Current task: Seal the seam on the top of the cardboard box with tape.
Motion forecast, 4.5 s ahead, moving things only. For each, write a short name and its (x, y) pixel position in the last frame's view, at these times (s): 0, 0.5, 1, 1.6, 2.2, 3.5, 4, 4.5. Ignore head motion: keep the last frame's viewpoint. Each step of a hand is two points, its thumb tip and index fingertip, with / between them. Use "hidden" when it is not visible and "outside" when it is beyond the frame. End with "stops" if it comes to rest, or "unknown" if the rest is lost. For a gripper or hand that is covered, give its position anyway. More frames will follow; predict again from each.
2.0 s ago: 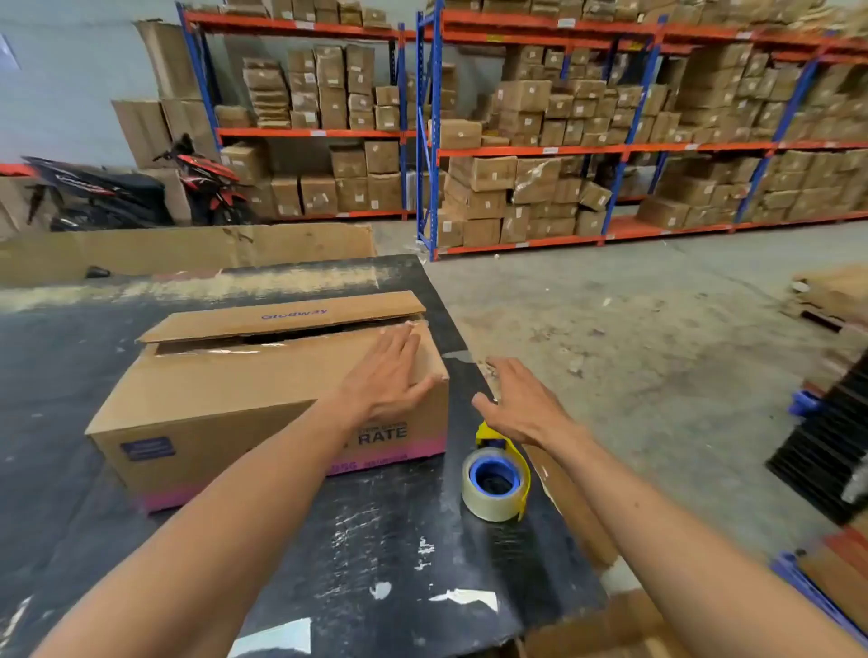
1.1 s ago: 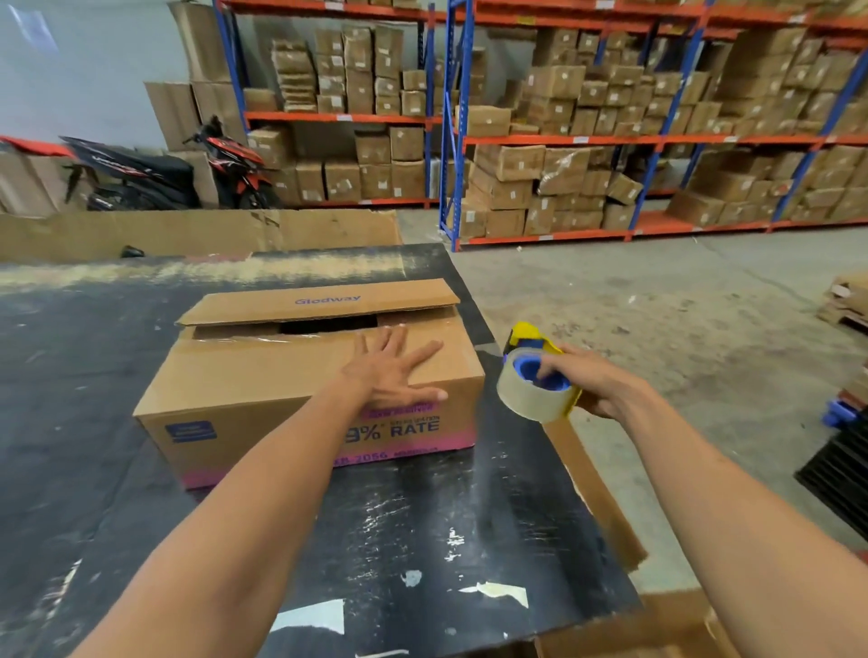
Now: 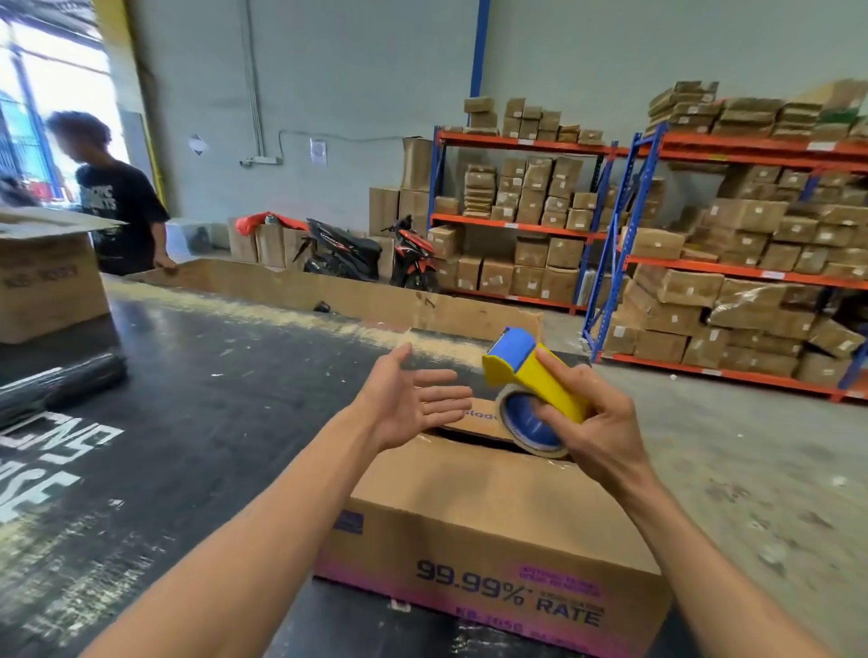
brown Glodway cardboard box: (495, 522) (495, 522) (495, 522) (495, 522) (495, 522) (514, 519) (516, 530) (502, 526)
yellow and blue tape cutter with tape roll: (532, 393) (497, 405) (446, 379) (418, 411) (418, 412) (482, 424) (491, 428) (542, 437)
left hand: (415, 346)/(456, 381) (446, 378)/(445, 376) (354, 359)/(347, 347) (348, 418)/(341, 409) (343, 415)/(328, 397) (378, 429)/(374, 404) (458, 465)/(446, 428) (460, 465)/(447, 428)
right hand: (536, 404)/(542, 350) (501, 421)/(497, 366) (441, 385)/(440, 344) (410, 409)/(402, 388) (411, 410)/(402, 388) (468, 418)/(456, 409) (471, 425)/(459, 413) (519, 428)/(505, 416)

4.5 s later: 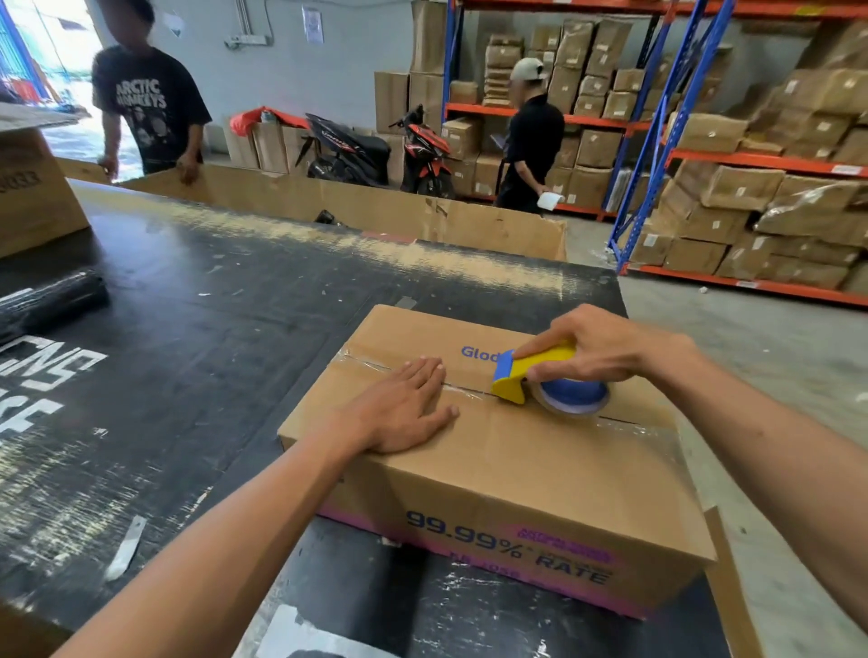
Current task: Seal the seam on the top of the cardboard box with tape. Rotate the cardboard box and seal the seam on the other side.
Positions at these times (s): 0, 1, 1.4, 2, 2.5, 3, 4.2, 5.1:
brown Glodway cardboard box: (505, 454) (491, 452) (485, 448) (434, 441) (425, 438) (420, 432) (412, 427) (481, 432)
yellow and blue tape cutter with tape roll: (553, 380) (588, 392) (667, 407) (615, 403) (700, 425) (700, 431) (682, 400) (570, 380)
left hand: (455, 404)/(442, 360) (534, 425)/(508, 371) (543, 425)/(513, 368) (579, 461)/(544, 379) (575, 463)/(535, 379) (654, 490)/(606, 396) (633, 439)/(583, 378) (512, 519)/(549, 462)
right hand: (526, 366)/(509, 350) (560, 381)/(541, 364) (629, 392)/(607, 375) (583, 400)/(554, 371) (670, 426)/(637, 392) (670, 428)/(640, 392) (672, 381)/(669, 347) (564, 356)/(580, 329)

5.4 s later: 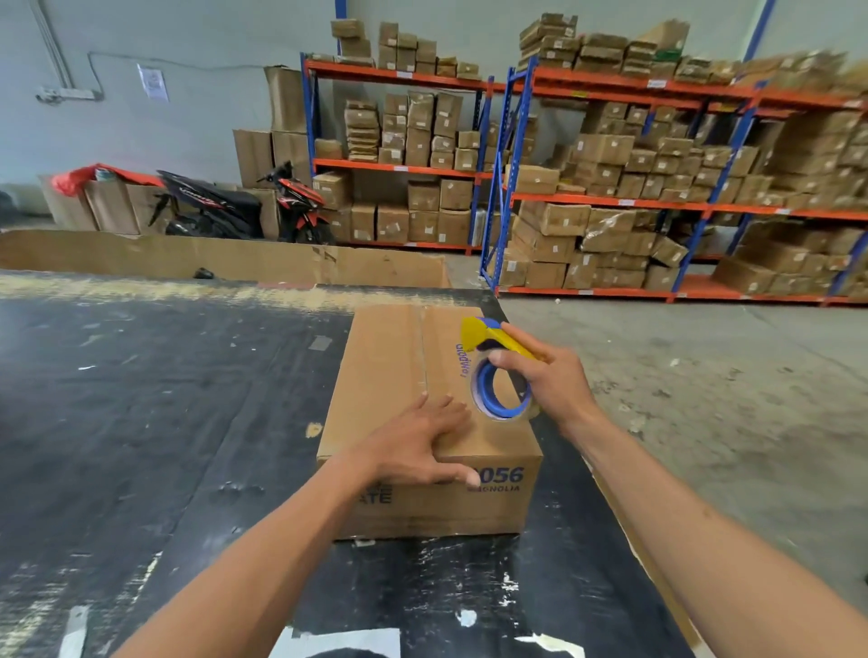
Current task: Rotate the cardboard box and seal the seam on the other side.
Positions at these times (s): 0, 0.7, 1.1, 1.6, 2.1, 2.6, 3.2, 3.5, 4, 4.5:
yellow and blue tape cutter with tape roll: (499, 370) (463, 406) (451, 420) (445, 443) (428, 448) (428, 445) (426, 444) (499, 446) (502, 448) (510, 447)
left hand: (480, 469)/(474, 405) (390, 362)/(406, 374) (391, 409)/(390, 387) (332, 438)/(316, 415) (331, 443)/(303, 423) (374, 449)/(386, 399) (379, 464)/(387, 418) (379, 462)/(386, 416) (450, 457)/(457, 406) (450, 463)/(456, 415)
right hand: (490, 357)/(497, 327) (455, 434)/(456, 375) (441, 442)/(434, 383) (448, 467)/(417, 426) (421, 473)/(394, 434) (421, 466)/(390, 427) (420, 469)/(390, 430) (506, 471)/(467, 434) (505, 469)/(465, 435) (516, 470)/(477, 433)

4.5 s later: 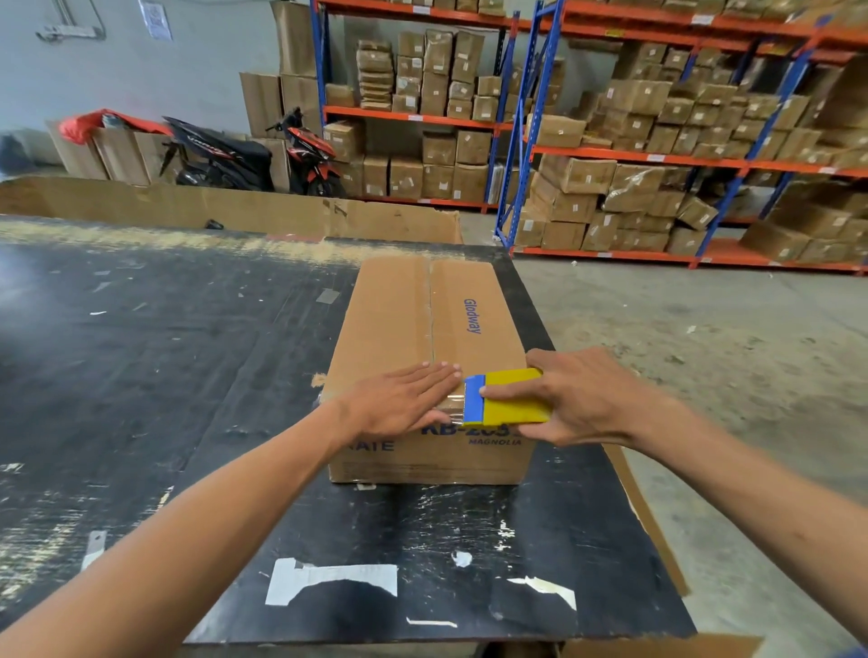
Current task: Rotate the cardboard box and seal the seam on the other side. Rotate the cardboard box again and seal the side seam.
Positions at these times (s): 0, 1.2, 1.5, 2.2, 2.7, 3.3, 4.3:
yellow and blue tape cutter with tape roll: (511, 399) (603, 396) (602, 401) (615, 407) (573, 425) (586, 341) (540, 326)
left hand: (450, 413)/(459, 367) (507, 409)/(501, 369) (538, 409)/(528, 362) (539, 412)/(519, 371) (552, 409)/(530, 363) (522, 394)/(482, 352) (401, 412)/(385, 359)
right hand: (515, 422)/(478, 384) (614, 424)/(575, 389) (613, 424)/(572, 393) (624, 435)/(592, 399) (587, 453)/(558, 416) (580, 352)/(574, 320) (526, 306)/(530, 276)

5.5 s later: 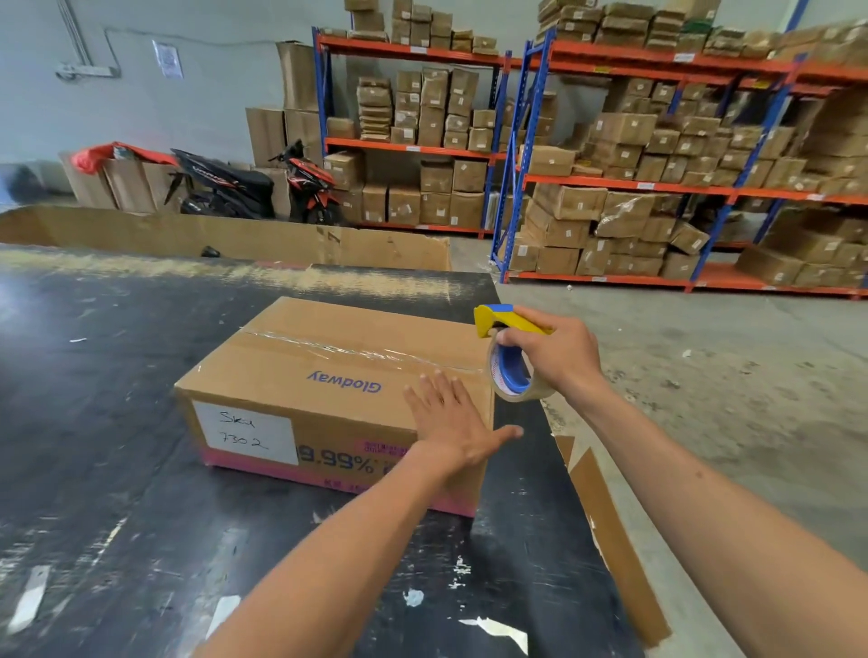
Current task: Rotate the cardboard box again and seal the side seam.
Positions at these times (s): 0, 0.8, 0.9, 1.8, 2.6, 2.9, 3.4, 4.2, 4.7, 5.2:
brown Glodway cardboard box: (346, 400) (407, 395) stops
yellow and blue tape cutter with tape roll: (515, 353) (479, 365) (479, 368) (479, 379) (436, 395) (473, 398) (436, 414) (429, 414) (426, 414) (466, 413)
left hand: (520, 424)/(451, 378) (433, 441)/(438, 387) (425, 441)/(433, 388) (387, 347)/(400, 350) (378, 385)/(383, 371) (327, 398)/(323, 376) (312, 405)/(293, 389) (295, 416)/(297, 373) (375, 426)/(382, 388) (373, 425)/(381, 378)
right hand: (499, 330)/(512, 305) (462, 343)/(473, 318) (462, 346)/(472, 320) (467, 384)/(463, 337) (429, 413)/(419, 360) (469, 417)/(449, 366) (435, 445)/(409, 406) (422, 438)/(395, 401) (423, 440)/(396, 406) (471, 441)/(442, 409)

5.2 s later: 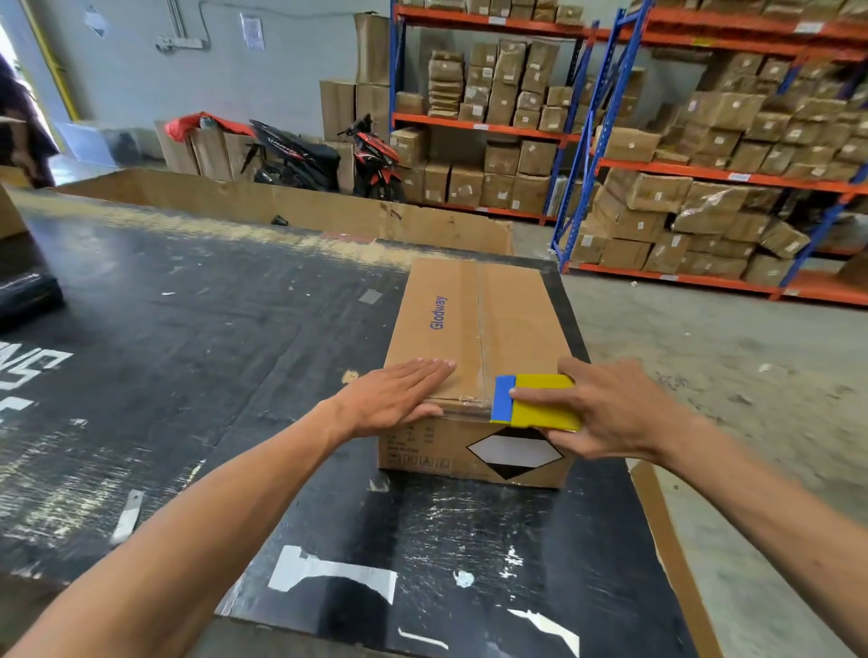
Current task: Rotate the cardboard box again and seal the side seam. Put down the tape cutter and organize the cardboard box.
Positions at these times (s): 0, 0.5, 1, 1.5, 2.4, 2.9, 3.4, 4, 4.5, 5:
brown Glodway cardboard box: (479, 373) (477, 370) (479, 368) (485, 367) (464, 365) (467, 364) (459, 362) stops
yellow and blue tape cutter with tape roll: (540, 404) (537, 400) (572, 401) (618, 408) (609, 414) (623, 416) (630, 419) (588, 433) (604, 460) (588, 489)
left hand: (439, 405)/(449, 359) (488, 405)/(496, 365) (488, 405)/(494, 365) (507, 404)/(525, 366) (517, 408)/(530, 377) (536, 414)/(531, 384) (545, 419)/(545, 373) (562, 407)/(538, 377) (562, 395)/(533, 361) (564, 391)/(520, 351)
right hand: (544, 434)/(513, 397) (540, 427)/(507, 393) (582, 429)/(542, 389) (626, 446)/(587, 399) (622, 444)/(585, 402) (632, 455)/(600, 407) (642, 448)/(608, 405) (600, 470)/(575, 430) (607, 431)/(611, 459) (601, 466)/(618, 482)

